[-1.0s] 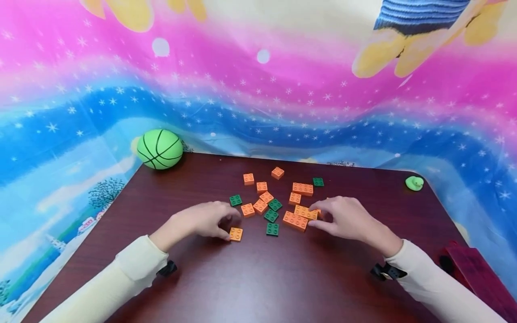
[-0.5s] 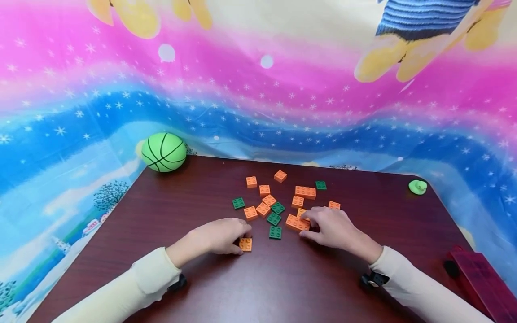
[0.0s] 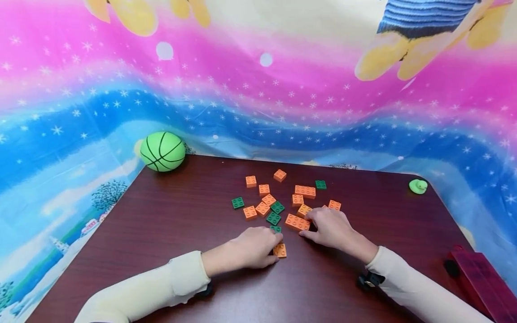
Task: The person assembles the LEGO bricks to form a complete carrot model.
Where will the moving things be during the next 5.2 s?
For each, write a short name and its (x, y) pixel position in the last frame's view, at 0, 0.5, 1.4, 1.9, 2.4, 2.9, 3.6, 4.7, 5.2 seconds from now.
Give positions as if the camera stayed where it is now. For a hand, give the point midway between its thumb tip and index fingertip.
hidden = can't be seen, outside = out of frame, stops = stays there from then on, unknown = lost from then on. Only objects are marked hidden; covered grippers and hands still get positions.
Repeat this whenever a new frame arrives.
long orange brick: (297, 223) (299, 222) (284, 245) (285, 247) (286, 244) (287, 238) stops
long orange brick: (305, 191) (305, 191) (305, 191) (305, 191) (305, 191) (305, 191) (305, 191) (302, 186) (275, 223)
left hand: (273, 252) (275, 253) (271, 252) (272, 253) (273, 250) (273, 244) (295, 192) (303, 188) (277, 226)
right hand: (302, 232) (297, 226) (281, 248) (282, 250) (282, 249) (281, 243) (284, 244) (282, 243) (281, 241)

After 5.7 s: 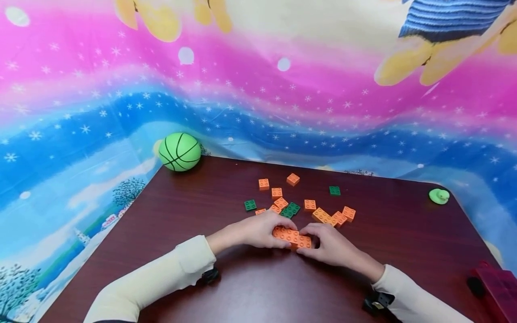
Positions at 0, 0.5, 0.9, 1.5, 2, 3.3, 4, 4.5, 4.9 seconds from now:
long light orange brick: (324, 217) (324, 217) (324, 217) (324, 217) (322, 216) (314, 235) (312, 239) stops
left hand: (290, 239) (290, 240) (291, 241) (291, 242) (290, 242) (290, 242) (291, 242) (291, 243) (285, 219)
right hand: (292, 243) (291, 245) (294, 246) (298, 238) (314, 214) (301, 236) (298, 242) (297, 240) (298, 244)

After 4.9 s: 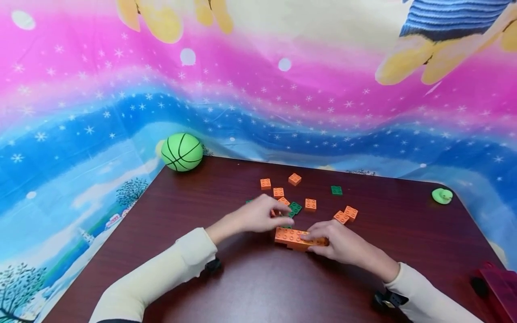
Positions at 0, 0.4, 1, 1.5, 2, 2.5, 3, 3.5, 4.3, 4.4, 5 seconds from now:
orange square brick: (263, 214) (263, 215) (264, 210) (275, 219) (274, 226) (275, 227) stops
left hand: (287, 219) (265, 213) (267, 212) (278, 222) (276, 229) (276, 229) (277, 228) stops

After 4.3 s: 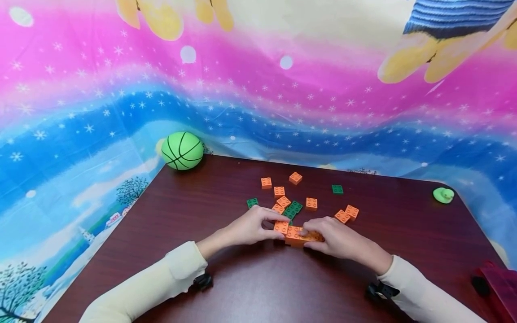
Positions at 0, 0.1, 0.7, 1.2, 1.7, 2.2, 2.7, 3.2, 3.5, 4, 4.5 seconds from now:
orange square brick: (343, 216) (343, 216) (343, 216) (343, 216) (343, 216) (343, 216) (343, 216) (340, 217) (338, 219) (331, 224) (322, 231)
left hand: (282, 228) (282, 228) (282, 227) (282, 228) (282, 229) (284, 230) (295, 230) (300, 236) stops
right hand: (298, 243) (298, 243) (298, 243) (298, 243) (298, 245) (299, 245) (335, 216) (337, 219) (334, 223) (326, 229) (317, 238)

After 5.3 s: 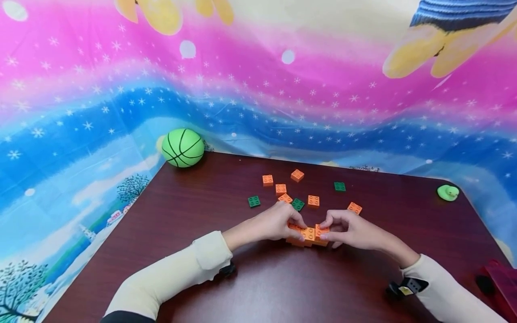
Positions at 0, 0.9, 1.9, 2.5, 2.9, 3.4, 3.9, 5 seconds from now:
orange square brick: (280, 207) (280, 207) (280, 207) (279, 209) (279, 206) (295, 213) (295, 228) (296, 229)
left hand: (302, 235) (302, 235) (284, 224) (277, 210) (278, 207) (295, 212) (294, 229) (294, 231)
right hand: (319, 235) (320, 236) (301, 241) (301, 241) (304, 234) stops

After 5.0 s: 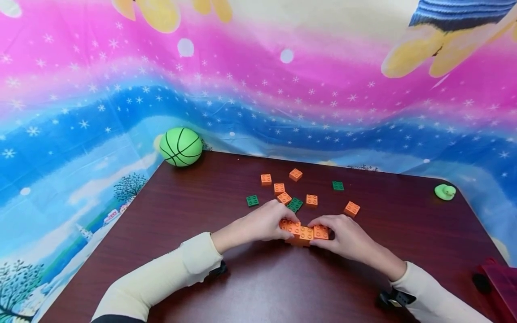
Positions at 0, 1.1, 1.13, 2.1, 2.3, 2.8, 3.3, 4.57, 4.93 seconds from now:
orange square brick: (352, 209) (352, 208) (353, 209) (347, 205) (338, 206) (322, 216) (309, 226) (306, 231) (308, 231)
right hand: (304, 234) (341, 207) (342, 207) (337, 205) (329, 205) (313, 216) (299, 228) (297, 233) (297, 234)

